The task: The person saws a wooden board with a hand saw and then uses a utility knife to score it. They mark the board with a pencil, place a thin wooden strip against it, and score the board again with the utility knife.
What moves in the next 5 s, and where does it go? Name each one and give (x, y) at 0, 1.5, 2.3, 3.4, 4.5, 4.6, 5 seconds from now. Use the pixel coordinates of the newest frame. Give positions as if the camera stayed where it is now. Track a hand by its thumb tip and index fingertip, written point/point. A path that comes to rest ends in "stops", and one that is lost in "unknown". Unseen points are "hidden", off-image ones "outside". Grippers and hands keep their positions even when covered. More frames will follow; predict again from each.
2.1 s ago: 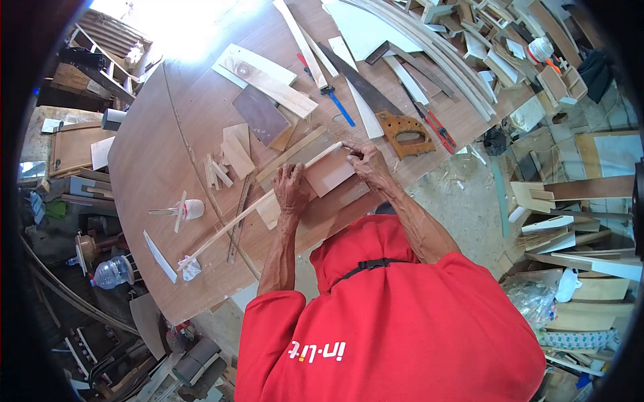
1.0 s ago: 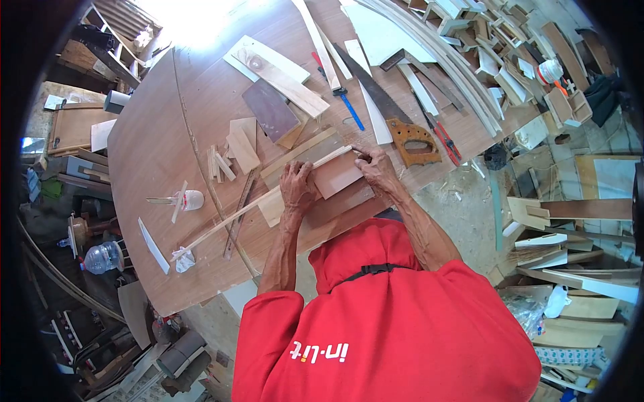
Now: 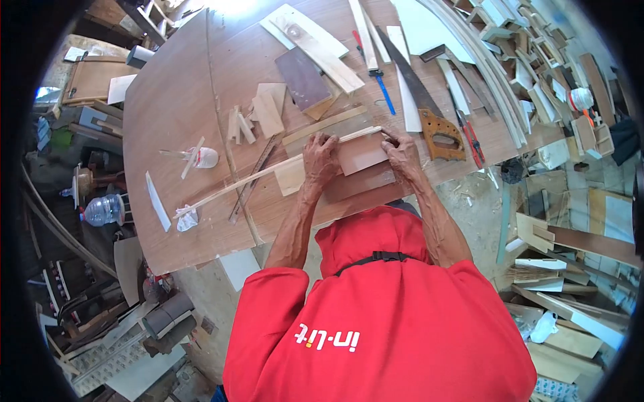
left hand: (336, 149)/(338, 138) (355, 139)/(355, 133) (328, 150)/(327, 141) (350, 180)/(331, 142) (330, 154)/(326, 142) (329, 154)/(326, 143) (323, 157)/(326, 142)
right hand: (383, 145)/(382, 130) (383, 141)/(383, 127) (374, 128)/(377, 132) stops

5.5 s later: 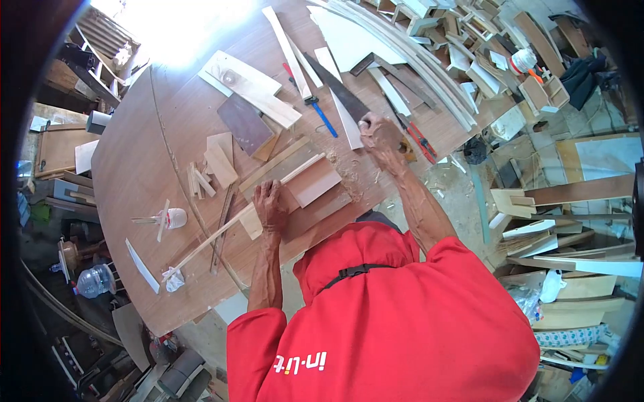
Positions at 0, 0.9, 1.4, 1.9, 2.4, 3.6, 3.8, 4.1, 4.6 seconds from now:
black pencil: (393, 112) (393, 112) (390, 109) (407, 129) (319, 190) (307, 192) stops
red utility knife: (421, 141) (427, 123) (430, 133) stops
right hand: (365, 121)/(367, 124) (426, 125)/(431, 120) (396, 121)/(405, 120) (393, 131)/(395, 131) (309, 186)/(305, 181) (299, 192)/(294, 185) stops

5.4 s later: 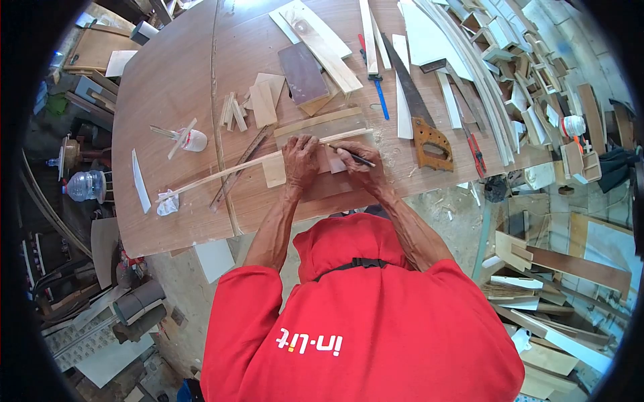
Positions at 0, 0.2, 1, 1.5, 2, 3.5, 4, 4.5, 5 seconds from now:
short rectangular wooden board: (341, 157) (341, 157) (341, 157) (341, 157) (341, 157) (341, 157) (341, 157) (352, 152) (359, 148)
black pencil: (353, 156) (378, 161) (367, 146) (338, 128) (331, 127) (393, 150) (404, 152) (412, 153) (418, 154)
right hand: (342, 151)/(339, 145) (364, 146)/(360, 140) (354, 140)/(352, 137) (336, 135)/(332, 133) (334, 136)/(330, 135) (371, 152)/(379, 149) (377, 149)/(380, 147) (380, 149)/(382, 147) (388, 149)/(387, 147)

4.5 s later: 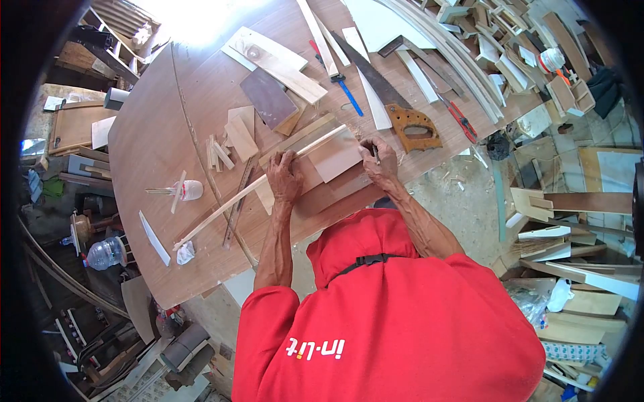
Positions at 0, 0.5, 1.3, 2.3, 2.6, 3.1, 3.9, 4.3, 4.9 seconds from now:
long thin wooden strip: (261, 181) (259, 180) (258, 179) (256, 181) (256, 183) (258, 170) (250, 169) (255, 174) (265, 173)
short rectangular wooden board: (336, 159) (341, 152) (344, 125) (292, 126) stops
long pale wooden board: (309, 175) (309, 175) (309, 175) (309, 175) (309, 175) (312, 169) (292, 137) (280, 116) (283, 111)
black pencil: (375, 152) (384, 152) (390, 129) (368, 127) (366, 127) (369, 133) stops
left hand: (297, 160)/(295, 154) (294, 158)/(291, 150) (311, 142)/(300, 131) (283, 157)/(273, 144) (291, 168)/(287, 155) (285, 156)/(285, 147) (277, 155)/(274, 147) (286, 160)/(284, 151) (300, 159)/(300, 152)
right hand: (362, 148)/(363, 145) (369, 145)/(368, 143) (374, 122)/(373, 120) (365, 140)/(380, 142) (366, 141)/(380, 141) (349, 160)/(355, 140) (332, 151)/(340, 127) (311, 118)/(312, 92) (353, 87)/(353, 79)

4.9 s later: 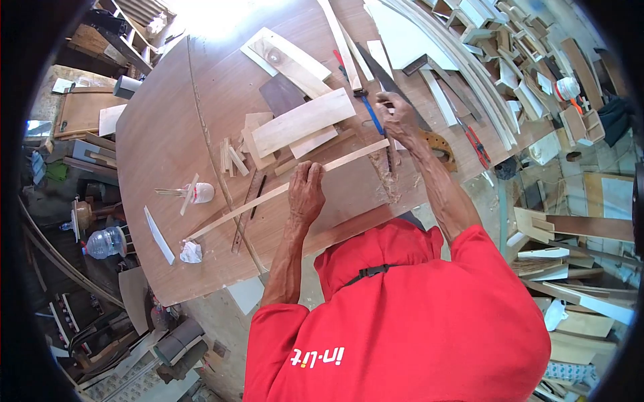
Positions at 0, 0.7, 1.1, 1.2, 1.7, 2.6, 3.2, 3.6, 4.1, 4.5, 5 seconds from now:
long thin wooden strip: (285, 187) (301, 190) (300, 192) (298, 193) (298, 193) (309, 190) stops
hand saw with wooden handle: (420, 125) (420, 125) (420, 125) (420, 125) (420, 125) (420, 125) (420, 125) (415, 119) (419, 119) (442, 145) (435, 199)
left hand: (320, 174)/(320, 167) (341, 176)/(338, 170) (341, 175)/(340, 168) (340, 175)/(339, 169) (341, 175)/(339, 170) (350, 172)/(348, 168) unknown
right hand: (377, 106)/(378, 97) (454, 170)/(459, 160) (440, 178)/(444, 167) (433, 177)/(437, 164) (420, 177)/(427, 158) (423, 172)/(428, 155) (420, 174)/(426, 155) (423, 173)/(426, 154) (430, 156)/(437, 150) (442, 186)/(447, 185) (444, 236)/(447, 242)

